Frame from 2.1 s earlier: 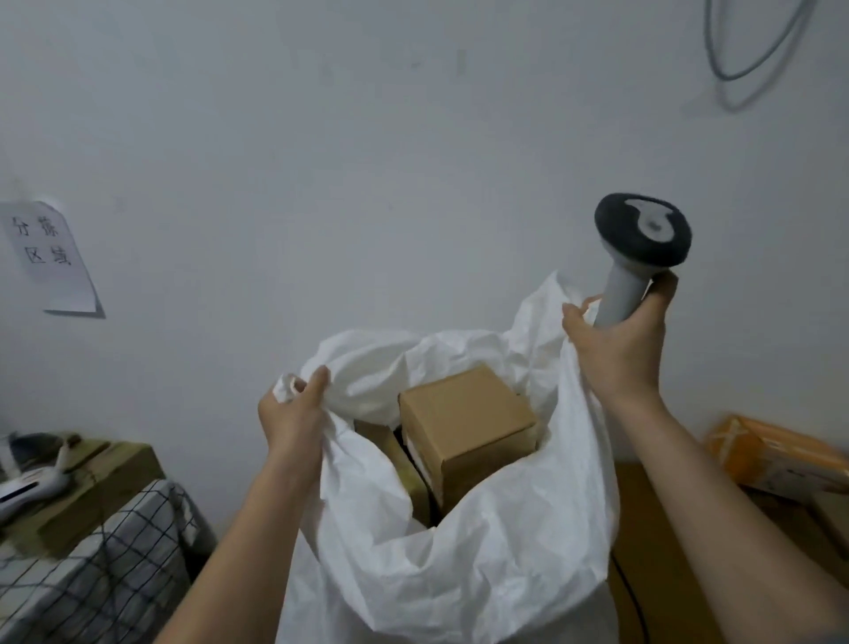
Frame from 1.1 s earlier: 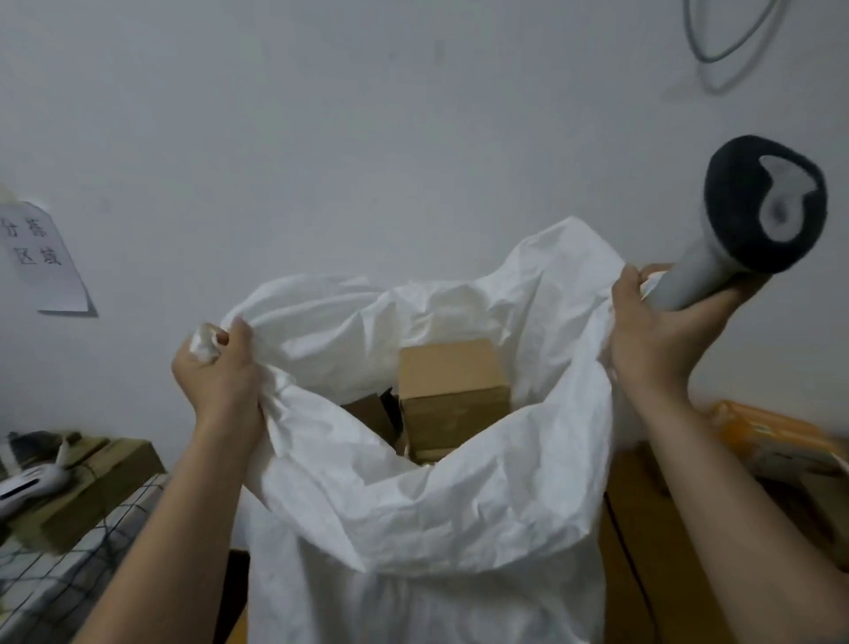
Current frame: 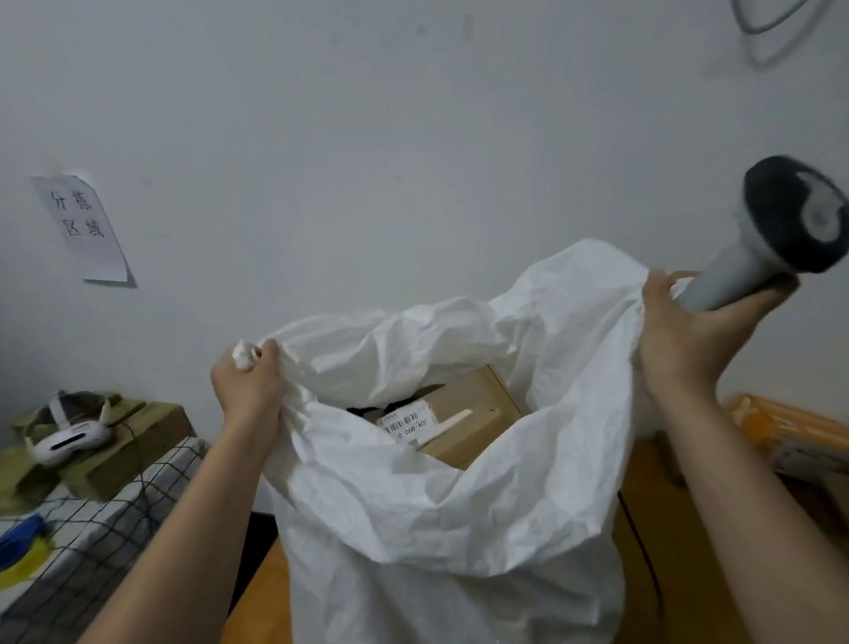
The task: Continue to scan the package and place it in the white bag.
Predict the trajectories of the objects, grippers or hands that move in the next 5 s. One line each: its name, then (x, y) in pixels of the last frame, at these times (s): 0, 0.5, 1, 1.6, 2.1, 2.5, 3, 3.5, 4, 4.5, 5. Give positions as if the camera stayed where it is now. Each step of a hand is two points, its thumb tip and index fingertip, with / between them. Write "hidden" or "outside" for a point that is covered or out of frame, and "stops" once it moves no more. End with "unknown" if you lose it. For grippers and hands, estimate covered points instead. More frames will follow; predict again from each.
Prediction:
large white bag: (451, 511) (452, 532) (463, 549) (550, 558) stops
gray barcode scanner: (763, 246) (754, 303) (776, 347) outside outside outside outside outside outside outside outside
left hand: (270, 346)/(269, 364) (276, 380)/(275, 400) (347, 400)/(308, 381) outside/(610, 581) outside outside outside outside outside outside outside
right hand: (654, 273)/(766, 256) (664, 324)/(756, 300) (694, 363)/(778, 343) outside outside outside outside outside outside outside outside

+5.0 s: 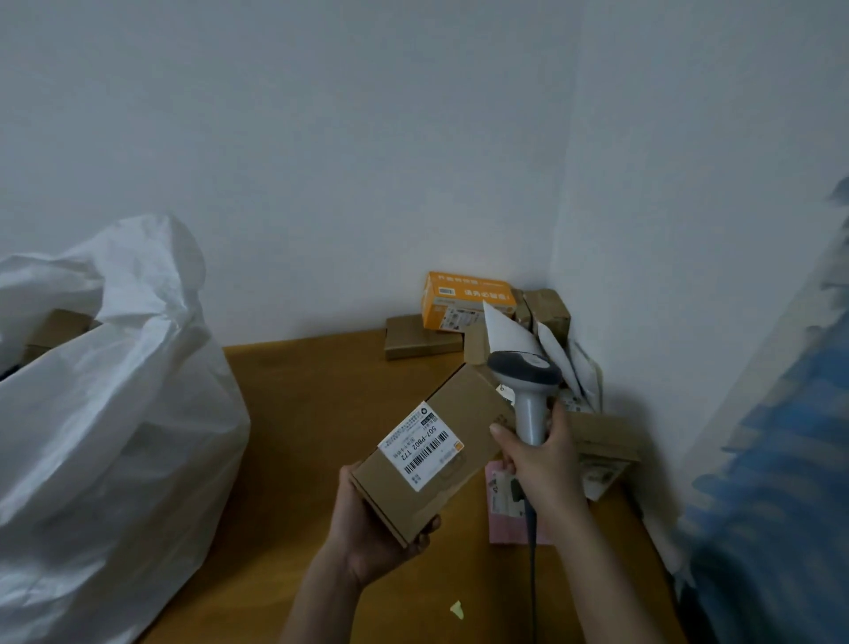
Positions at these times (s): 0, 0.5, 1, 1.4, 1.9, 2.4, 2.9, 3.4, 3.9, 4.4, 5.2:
gray barcode scanner: (528, 396) (525, 399) (541, 396) (515, 400) (524, 389) (466, 350) (265, 354) (377, 351) (613, 415) (644, 424) (557, 406)
flat brown box with barcode label: (431, 454) (487, 466) (433, 417) (408, 419) (401, 415) (289, 331) outside outside stops
taped brown box with red-marked label: (601, 451) (601, 451) (601, 451) (601, 451) (601, 451) (601, 451) (601, 451) (585, 452) (570, 452) (568, 455) (477, 419)
left hand: (376, 460)/(430, 470) (465, 466)/(465, 410) (387, 455)/(381, 451) (377, 463)/(367, 460) (371, 459)/(361, 456) (258, 401)/(247, 395) outside (169, 331)/(171, 313) (545, 462)/(536, 419) (570, 468)/(564, 419) (477, 445)/(469, 435)
right hand: (491, 423)/(531, 388) (498, 449)/(527, 383) (536, 396)/(522, 408) (524, 391)/(502, 403) (531, 390)/(508, 404) (472, 345)/(453, 373) (267, 345)/(255, 369) (379, 347)/(366, 367) (618, 414)/(595, 428) (654, 426)/(627, 428) (520, 417)/(534, 416)

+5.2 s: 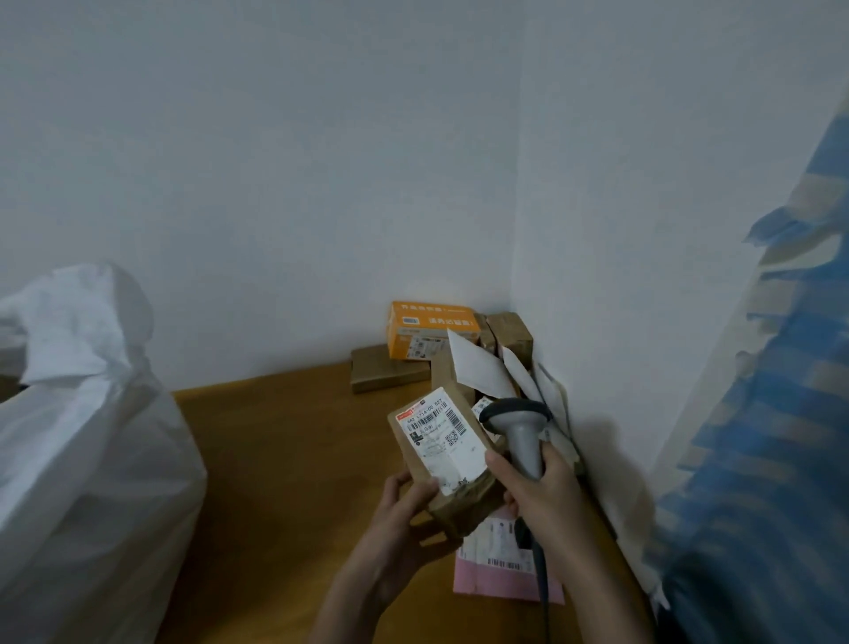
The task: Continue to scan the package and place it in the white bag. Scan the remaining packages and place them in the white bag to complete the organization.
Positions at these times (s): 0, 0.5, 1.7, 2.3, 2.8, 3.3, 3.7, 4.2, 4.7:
gray barcode scanner: (521, 441) (466, 430) (467, 413) (324, 401) (165, 414) (124, 409) (316, 386) (510, 366) (512, 400)
taped brown box with red-marked label: (444, 458) (379, 461) (375, 458) (249, 418) outside outside outside stops
small box with 010 label: (483, 409) (483, 409) (483, 409) (483, 409) (483, 409) (483, 409) (483, 409) (483, 409) (474, 428)
left hand: (445, 488)/(437, 475) (380, 495)/(346, 475) (375, 490)/(340, 470) (246, 465)/(189, 433) outside outside (172, 353)/(172, 327) (453, 421)/(443, 408) (468, 436)/(458, 442)
right hand: (485, 456)/(500, 452) (464, 430)/(451, 448) (479, 424)/(449, 423) (326, 400)/(314, 419) (158, 412)/(157, 431) (118, 407)/(115, 417) (316, 382)/(302, 396) (512, 363)/(496, 381) (497, 413)/(504, 403)

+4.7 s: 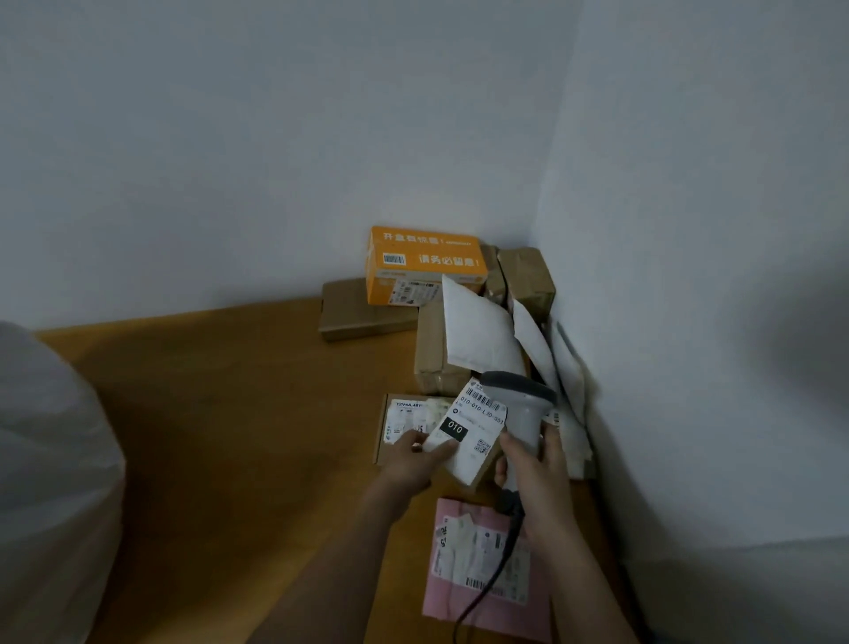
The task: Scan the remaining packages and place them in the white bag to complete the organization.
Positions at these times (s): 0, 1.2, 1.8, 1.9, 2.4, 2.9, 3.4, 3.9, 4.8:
gray barcode scanner: (521, 414) (362, 425) (256, 457) (246, 456) (161, 455) outside outside outside (554, 399)
small box with 010 label: (466, 433) (290, 434) (254, 411) (252, 412) (223, 406) outside hidden outside hidden
left hand: (456, 444)/(443, 443) (289, 475)/(269, 425) (257, 448)/(222, 406) (257, 448)/(222, 405) (226, 441)/(191, 399) outside unknown
right hand: (498, 432)/(510, 414) (335, 440)/(357, 419) (258, 461)/(242, 469) (253, 463)/(233, 477) (170, 459)/(157, 486) outside outside outside (538, 410)/(539, 396)

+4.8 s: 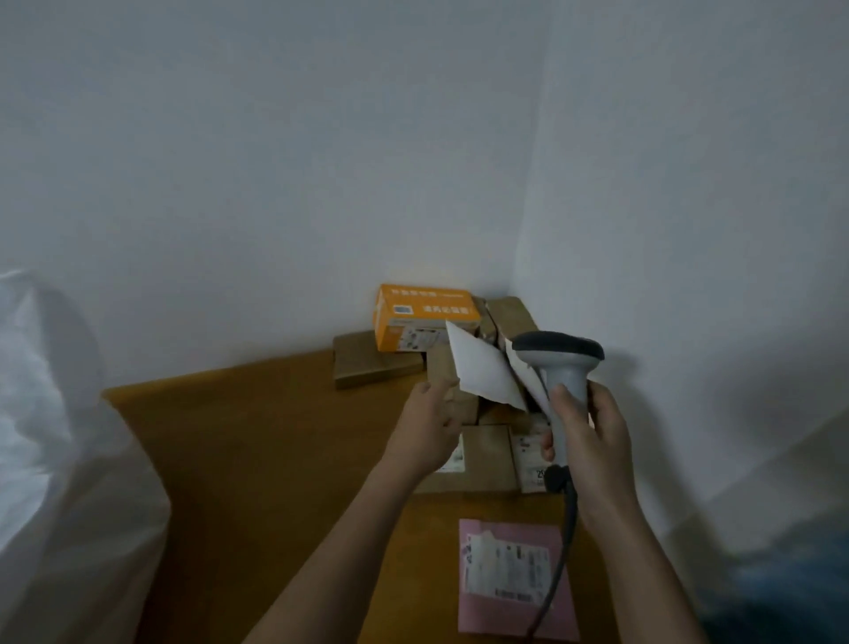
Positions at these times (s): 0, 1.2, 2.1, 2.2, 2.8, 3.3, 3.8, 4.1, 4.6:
gray barcode scanner: (562, 378) (556, 379) (517, 438) (498, 431) (455, 423) (479, 416) (441, 449) (419, 456) (348, 442)
white padded mailer: (483, 368) (420, 417) (355, 395) (364, 400) (409, 503) (418, 487) (350, 442) (341, 449) (318, 422)
left hand: (456, 409)/(458, 372) (384, 421)/(367, 415) (348, 478)/(348, 427) (353, 485)/(355, 432) (362, 486)/(351, 410) (369, 514)/(380, 515) (330, 502)/(327, 478) (324, 502)/(322, 478) (296, 486)/(296, 463)
right hand: (554, 386)/(551, 381) (541, 388)/(542, 381) (468, 443)/(517, 426) (452, 444)/(494, 420) (440, 467)/(465, 410) (448, 455)/(485, 410) (453, 440)/(428, 449) (424, 450)/(403, 465) (349, 441)/(331, 453)

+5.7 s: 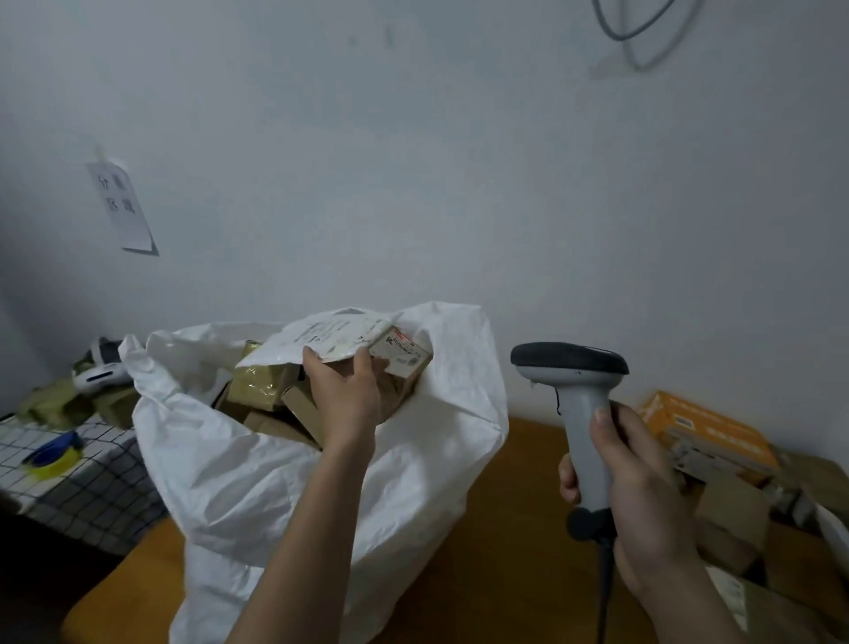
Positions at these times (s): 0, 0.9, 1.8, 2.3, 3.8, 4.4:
gray barcode scanner: (581, 405) outside outside outside outside (818, 500)
white padded mailer: (322, 337) hidden hidden hidden hidden (456, 336)
small white mailer marked 2019: outside outside outside outside (685, 539) (645, 504)
left hand: (360, 345)/(308, 337) (714, 483)/(719, 479) outside outside (679, 576)/(659, 527) (632, 540)/(612, 489)
right hand: (590, 407)/(563, 411) outside outside outside outside (829, 506)/(793, 498)

